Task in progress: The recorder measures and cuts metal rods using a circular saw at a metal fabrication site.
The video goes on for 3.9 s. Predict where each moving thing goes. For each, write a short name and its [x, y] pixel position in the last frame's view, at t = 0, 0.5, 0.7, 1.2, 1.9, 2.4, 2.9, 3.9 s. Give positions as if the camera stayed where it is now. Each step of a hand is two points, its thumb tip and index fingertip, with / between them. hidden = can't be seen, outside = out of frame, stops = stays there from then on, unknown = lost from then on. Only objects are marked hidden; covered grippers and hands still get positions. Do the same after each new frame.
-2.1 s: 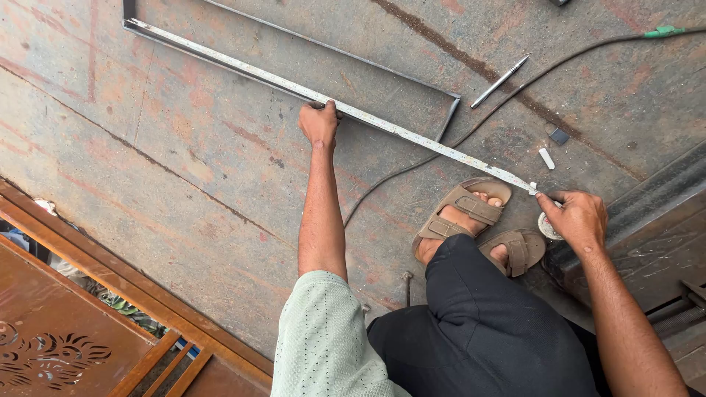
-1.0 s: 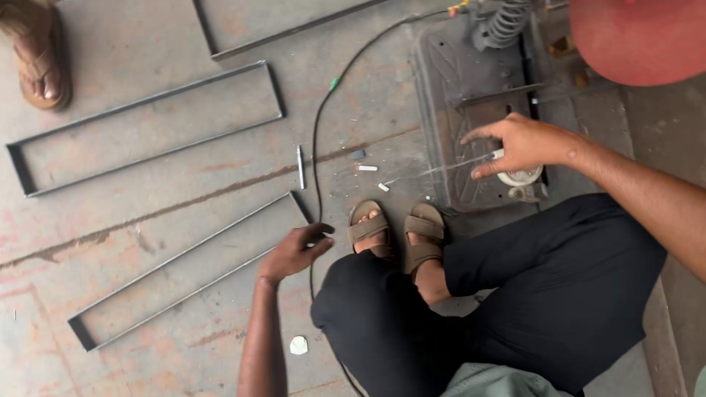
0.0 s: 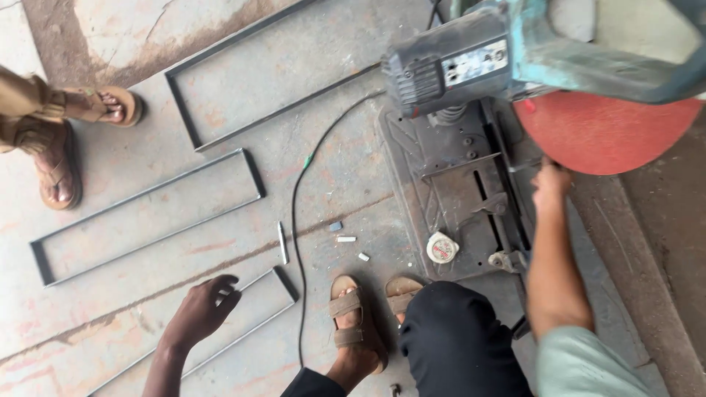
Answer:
white and blue tape measure: [441, 248] [441, 248] [441, 248] [375, 233] [423, 198] [421, 187] [424, 188] [462, 219]
flat steel rod, shorter piece: [529, 165] [417, 205] [379, 213] [346, 207] [327, 216] [323, 210] [325, 209] [312, 263]
left hand: [238, 295]/[237, 283] [400, 196]/[400, 181] [363, 220]/[364, 216] [355, 245]/[345, 241] [223, 252]/[219, 258] [217, 245]/[213, 254] [219, 244]/[211, 256] [336, 250]/[339, 249]
right hand: [549, 153]/[556, 154] [360, 256]/[359, 251] [379, 263]/[379, 230] [373, 251]/[348, 198] [403, 193]/[415, 187] [402, 179]/[412, 176] [404, 178]/[413, 176] [427, 219]/[437, 209]

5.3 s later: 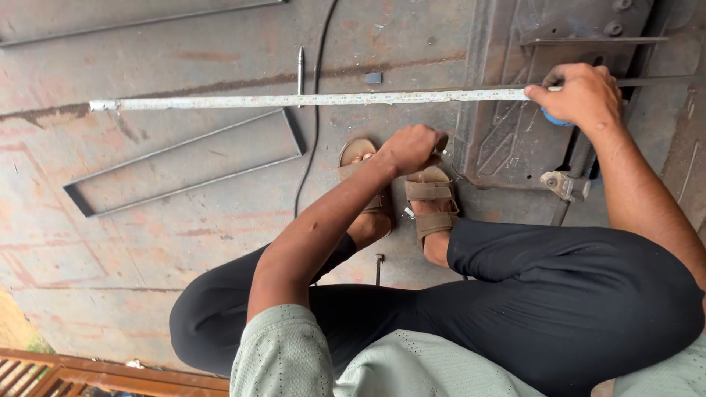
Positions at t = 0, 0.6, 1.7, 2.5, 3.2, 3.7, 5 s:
white and blue tape measure: [558, 110] [560, 117] [554, 120] [551, 123] [550, 124] [551, 122] [532, 166]
flat steel rod, shorter piece: [287, 100] [301, 108] [305, 108] [306, 108] [307, 108] [308, 106] [335, 103]
flat steel rod, long stock: [651, 81] [696, 79] [666, 88] [651, 94] [645, 95] [638, 93] [682, 88]
longer white chalk piece: [439, 149] [498, 86] [494, 92] [490, 95] [490, 95] hidden [412, 124]
left hand: [434, 160]/[434, 147] [494, 84]/[499, 81] [489, 90]/[495, 86] [485, 96]/[493, 90] [484, 97]/[492, 90] [485, 43]/[484, 43] [423, 134]/[418, 121]
right hand: [528, 95]/[548, 86] [525, 99]/[549, 93] [520, 104]/[541, 99] [517, 106]/[539, 103] [516, 107]/[539, 104] [518, 105]/[540, 101] [497, 171]/[520, 139]

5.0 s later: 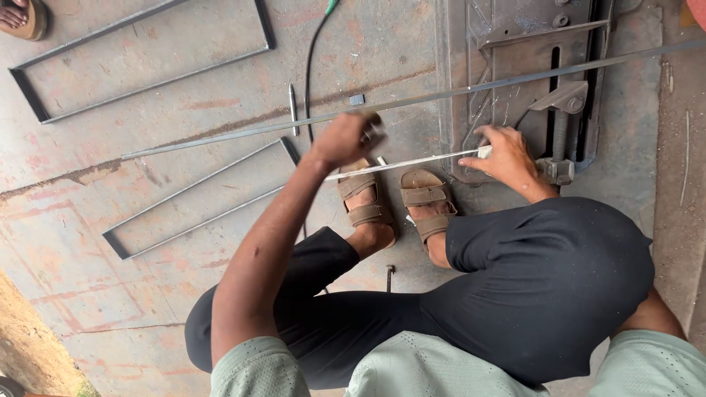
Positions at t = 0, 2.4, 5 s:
white and blue tape measure: [489, 153] [504, 100] [504, 100]
flat steel rod, shorter piece: [303, 121] hidden [387, 47]
longer white chalk piece: [373, 130] [382, 77] [382, 77]
right hand: [461, 165]/[476, 133] outside [673, 153]/outside

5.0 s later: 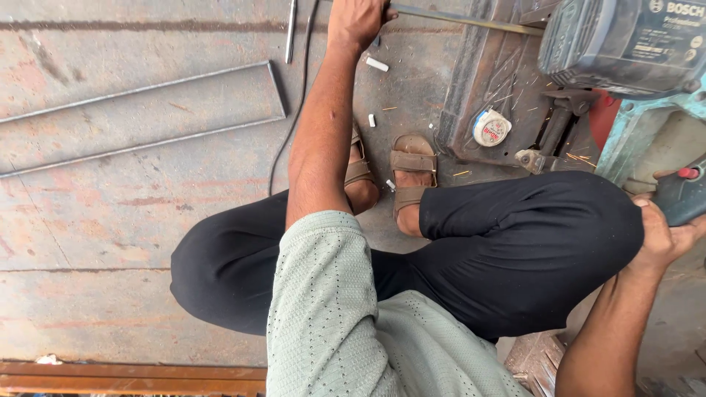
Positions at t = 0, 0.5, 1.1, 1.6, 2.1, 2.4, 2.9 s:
flat steel rod, shorter piece: [403, 9] outside [396, 22] [431, 42] [475, 30] [484, 17] [470, 27]
Bosch chop saw with red disc: [651, 55] [689, 34] [668, 51] outside stops
left hand: [397, 10]/[379, 3] [405, 4]/outside [394, 24]/[381, 15] [404, 51]/[388, 49] [436, 33]/[412, 56] [435, 29]/[414, 48] [438, 49]/[429, 35]
right hand: [645, 206]/[686, 180] [645, 198]/[670, 178] [635, 198]/[652, 183] outside [621, 13]/outside [619, 14]/outside [608, 21]/outside

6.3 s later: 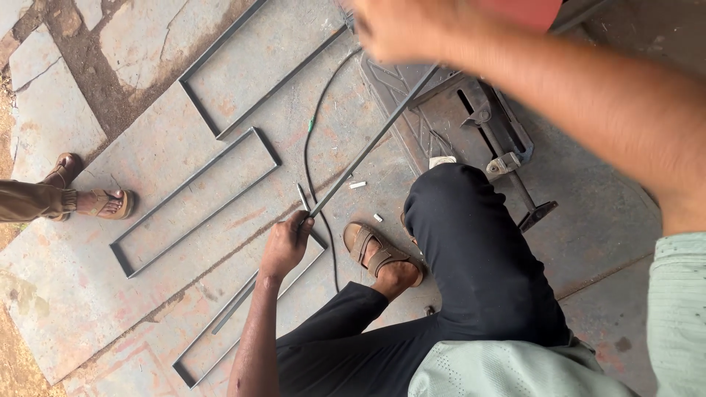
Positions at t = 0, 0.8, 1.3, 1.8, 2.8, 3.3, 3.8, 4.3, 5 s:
flat steel rod, shorter piece: [342, 179] [349, 157] [340, 158] [339, 153] [276, 282] [276, 317] [263, 315] [267, 316] [328, 262]
left hand: [311, 219]/[307, 218] [294, 215]/[295, 218] [292, 210]/[286, 204] [285, 207]/[280, 202] [272, 286]/[272, 285] [278, 315]/[283, 312] [272, 311]/[270, 307] [274, 315]/[272, 310] [320, 280]/[321, 272]
right hand: [365, 102]/[342, 69] [409, 109]/[400, 98] [410, 103]/[403, 94] [409, 98]/[405, 88] [336, 206]/[343, 191] [326, 273]/[318, 270] [331, 262]/[326, 261] [333, 265]/[329, 264] [437, 169]/[427, 158]

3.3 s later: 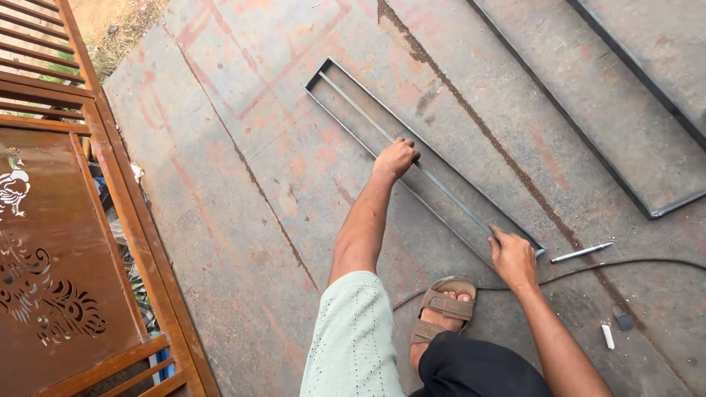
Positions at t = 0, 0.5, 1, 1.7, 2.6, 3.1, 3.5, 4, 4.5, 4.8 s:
flat steel rod, shorter piece: [417, 163] [418, 148] [420, 155] [550, 291] [492, 232] [554, 274] [658, 347] [659, 323] [653, 307] [651, 308]
left hand: [413, 158]/[416, 162] [422, 155]/[425, 152] [418, 160]/[424, 156] [509, 264]/[514, 258] [472, 233]/[472, 225] [550, 283]/[552, 274] [653, 350]/[653, 334] [642, 289]/[638, 293] [639, 280]/[636, 280] [634, 282]/[635, 282]
right hand: [491, 239]/[492, 225] [496, 232]/[495, 222] [494, 236]/[491, 228] outside outside outside/[639, 381] outside outside outside outside

